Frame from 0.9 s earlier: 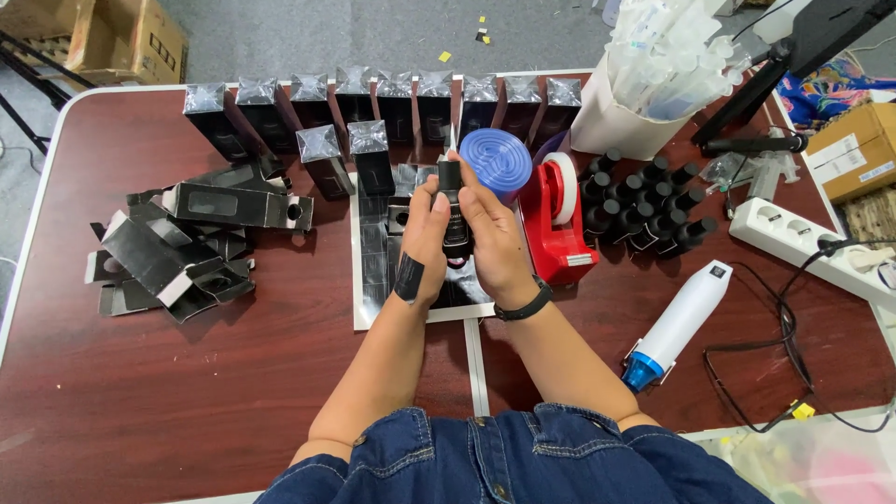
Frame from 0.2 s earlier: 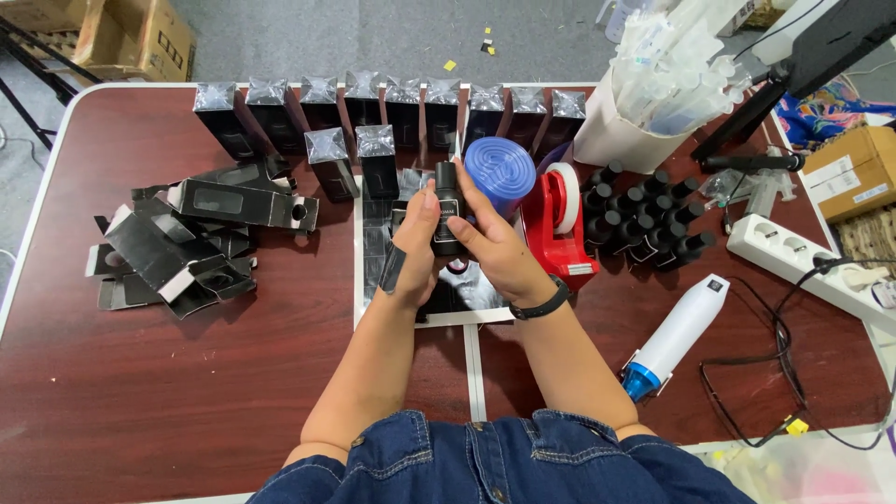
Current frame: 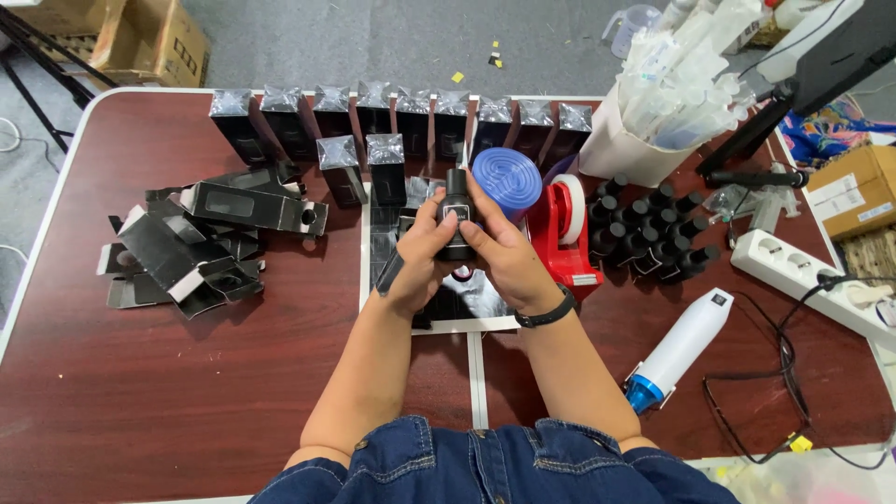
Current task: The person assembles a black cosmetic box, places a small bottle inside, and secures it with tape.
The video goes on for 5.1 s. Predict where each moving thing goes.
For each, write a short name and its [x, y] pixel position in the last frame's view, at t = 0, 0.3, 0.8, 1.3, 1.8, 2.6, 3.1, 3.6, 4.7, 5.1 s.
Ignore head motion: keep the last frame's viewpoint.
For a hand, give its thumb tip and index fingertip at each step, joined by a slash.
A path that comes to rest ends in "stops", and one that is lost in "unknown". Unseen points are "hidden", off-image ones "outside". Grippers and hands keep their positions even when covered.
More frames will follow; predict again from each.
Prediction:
left hand: [449, 210]/[453, 197] [452, 214]/[457, 194] [459, 224]/[456, 195] [450, 227]/[442, 184] [461, 220]/[451, 185] [443, 208]/[448, 195] [436, 200]/[450, 191] [431, 199]/[449, 201] [463, 221]/[444, 211] [462, 220]/[449, 201]
right hand: [467, 223]/[471, 174] [466, 233]/[470, 174] [464, 233]/[467, 175] [444, 261]/[467, 187] [447, 257]/[473, 181] [453, 257]/[470, 183] [448, 258]/[474, 180] [446, 256]/[467, 182] [448, 251]/[467, 186] [457, 245]/[468, 190]

